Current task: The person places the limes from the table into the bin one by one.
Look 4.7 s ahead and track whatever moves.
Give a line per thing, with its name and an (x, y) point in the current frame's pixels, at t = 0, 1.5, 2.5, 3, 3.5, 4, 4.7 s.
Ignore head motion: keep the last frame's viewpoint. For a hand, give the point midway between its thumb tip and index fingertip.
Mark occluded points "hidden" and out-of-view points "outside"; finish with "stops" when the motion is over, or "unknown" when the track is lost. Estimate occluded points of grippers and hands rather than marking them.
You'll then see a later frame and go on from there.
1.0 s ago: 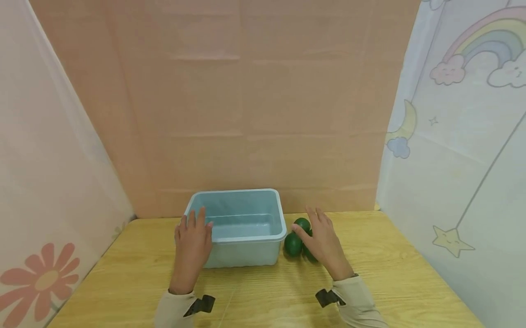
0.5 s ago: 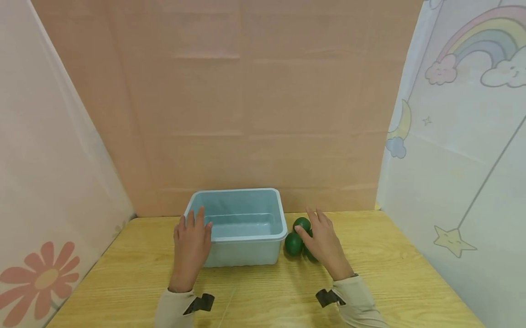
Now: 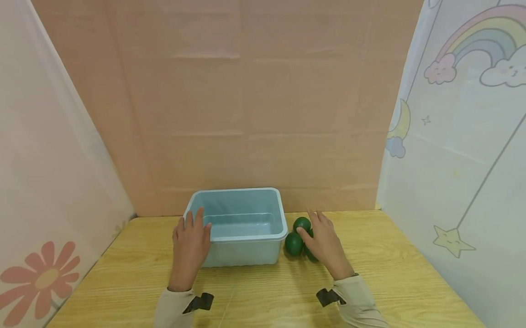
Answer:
right hand: (309, 220) (308, 225) (308, 227) (308, 229) (308, 230) (309, 231) (309, 235)

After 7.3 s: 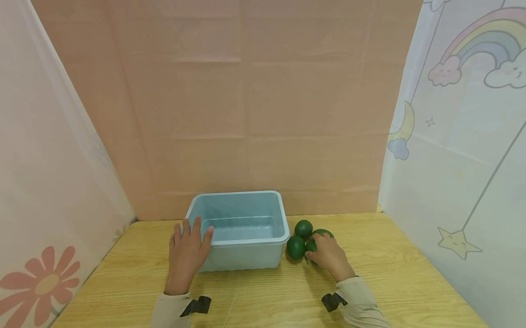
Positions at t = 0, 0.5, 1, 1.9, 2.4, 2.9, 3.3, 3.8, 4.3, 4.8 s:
green lime: (314, 253) (314, 252) (314, 255) (314, 255) (314, 252) (314, 249) (314, 247) (314, 245) (313, 243) (312, 241)

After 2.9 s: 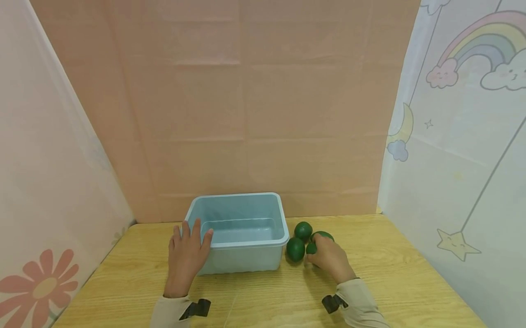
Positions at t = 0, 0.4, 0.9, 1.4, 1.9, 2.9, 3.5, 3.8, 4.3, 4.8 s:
green lime: (314, 251) (314, 248) (313, 247) (313, 244) (311, 243) (311, 240) (311, 238) stops
right hand: (315, 253) (316, 251) (315, 250) (315, 249) (315, 247) (314, 241) (314, 240) (314, 239) stops

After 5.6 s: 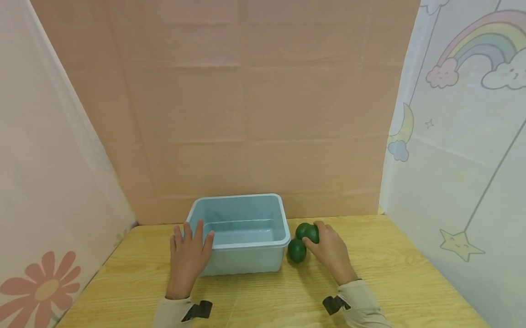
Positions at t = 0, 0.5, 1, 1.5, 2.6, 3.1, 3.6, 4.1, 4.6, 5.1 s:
green lime: (312, 234) (312, 233) (312, 232) (312, 229) (311, 227) (310, 227) (309, 225) (308, 224) stops
right hand: (315, 235) (314, 233) (314, 231) (314, 228) (312, 225) (311, 224) (311, 223) (311, 222) stops

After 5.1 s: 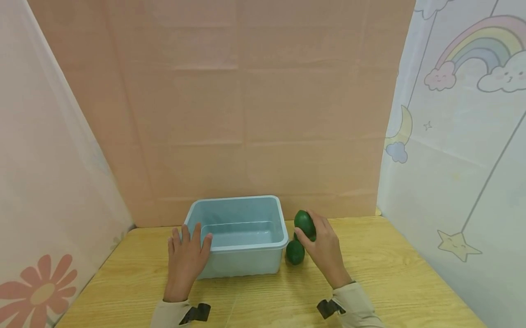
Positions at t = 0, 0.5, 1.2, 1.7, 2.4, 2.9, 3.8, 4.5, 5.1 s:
green lime: (305, 223) (304, 222) (304, 221) (299, 223) (295, 224) (293, 225) (286, 227) (218, 236) (218, 236)
right hand: (306, 222) (307, 221) (307, 224) (301, 226) (299, 229) (297, 230) (291, 231) stops

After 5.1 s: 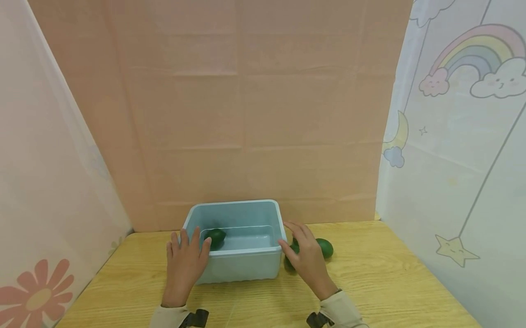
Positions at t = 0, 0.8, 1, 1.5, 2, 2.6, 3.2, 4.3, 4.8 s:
right hand: (285, 236) (287, 234) (288, 234) (289, 234) (290, 233) (290, 233) (291, 234) (294, 232) (296, 232)

